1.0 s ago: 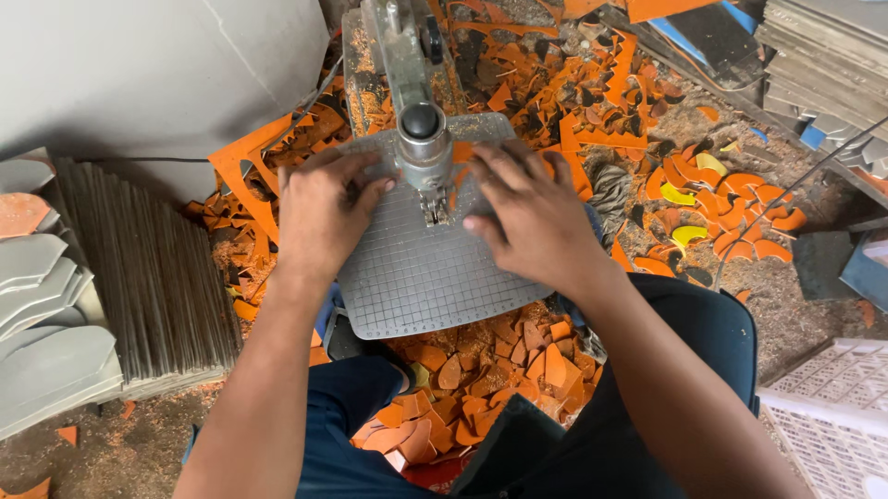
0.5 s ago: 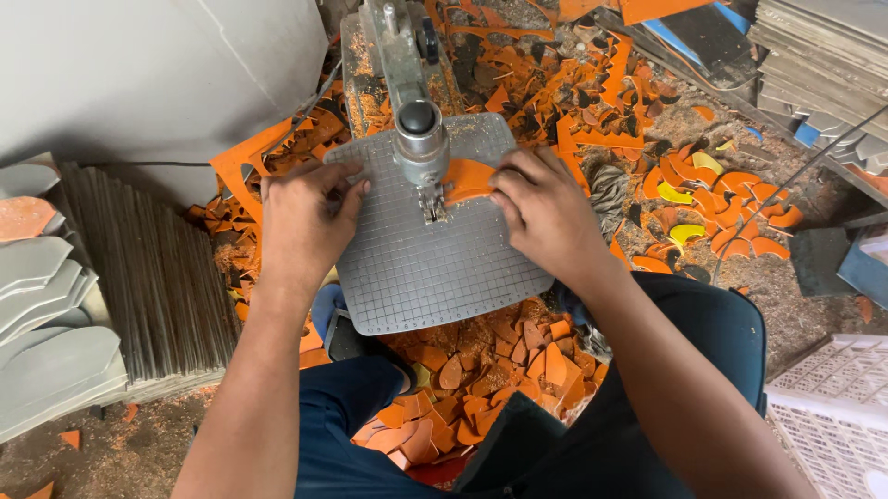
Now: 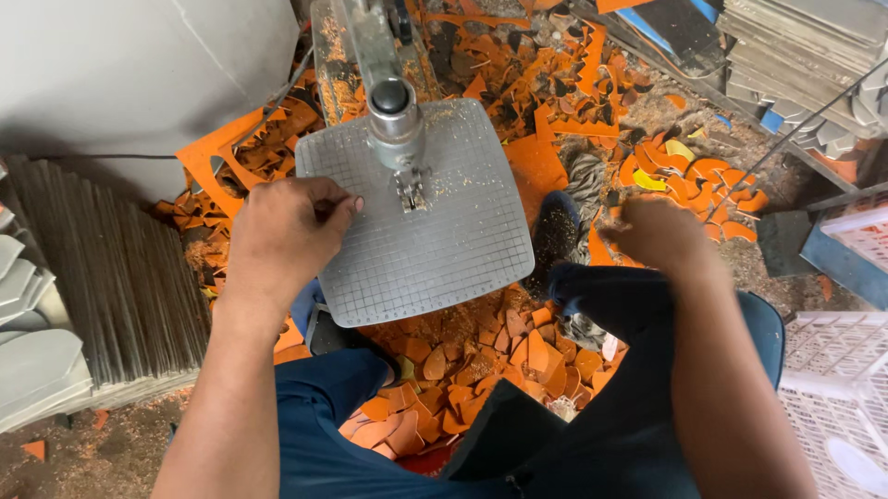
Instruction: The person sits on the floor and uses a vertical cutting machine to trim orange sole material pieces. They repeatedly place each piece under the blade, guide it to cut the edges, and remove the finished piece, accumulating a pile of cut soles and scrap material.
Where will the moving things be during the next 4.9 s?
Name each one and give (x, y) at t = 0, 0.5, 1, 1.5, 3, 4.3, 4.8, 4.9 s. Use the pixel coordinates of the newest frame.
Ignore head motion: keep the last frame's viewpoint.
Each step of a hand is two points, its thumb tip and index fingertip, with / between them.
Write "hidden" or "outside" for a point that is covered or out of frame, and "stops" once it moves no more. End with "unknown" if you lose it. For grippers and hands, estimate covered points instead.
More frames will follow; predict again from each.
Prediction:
orange curved angular sole piece: hidden hidden hidden (413, 358) (456, 287) (430, 250) (421, 237) (422, 236)
orange teardrop-shaped sole piece: hidden hidden hidden (455, 389) (493, 235) (473, 257) stops
left hand: (353, 208)/(346, 204) (371, 219)/(351, 217) (370, 225)/(352, 223) (374, 226)/(357, 221) (406, 287)/(425, 277) (401, 262)/(410, 241) (404, 263)/(395, 224) (404, 261)/(395, 223)
right hand: (597, 235)/(623, 225) (446, 379)/(443, 366) (445, 386)/(429, 373) (432, 373)/(439, 356) (473, 261)/(475, 255) (514, 254)/(464, 221) (499, 264)/(472, 221) (497, 266)/(476, 232)

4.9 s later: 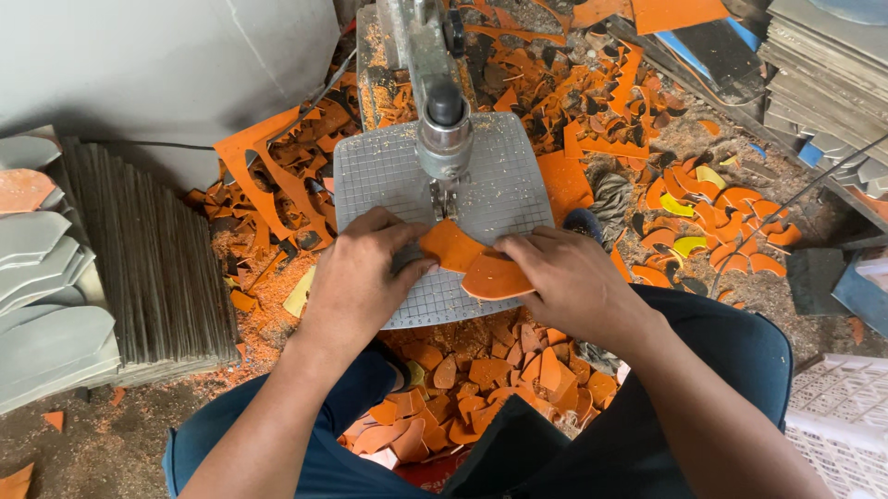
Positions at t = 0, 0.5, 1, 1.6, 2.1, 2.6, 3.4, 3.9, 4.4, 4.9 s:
orange curved angular sole piece: (451, 245) (449, 245) (449, 241) (446, 237) (444, 237) (439, 233) stops
orange teardrop-shaped sole piece: (497, 276) (493, 274) (492, 269) (486, 264) (483, 263) (478, 263) (468, 263) (457, 273) (474, 307) (463, 300)
left hand: (432, 269)/(426, 231) (438, 273)/(423, 231) (447, 268)/(424, 232) (441, 262)/(425, 221) (438, 259)/(424, 219) (429, 256)/(421, 219) (423, 250)/(421, 205) (422, 243)/(423, 200) (417, 238)/(419, 193) (417, 233)/(421, 189)
right hand: (523, 281)/(504, 245) (521, 282)/(490, 237) (522, 275)/(492, 235) (516, 269)/(492, 238) (513, 268)/(501, 244) (510, 268)/(494, 241) (494, 274)/(488, 249) (484, 280)/(478, 264) (491, 324)/(470, 256) (499, 302)/(472, 250)

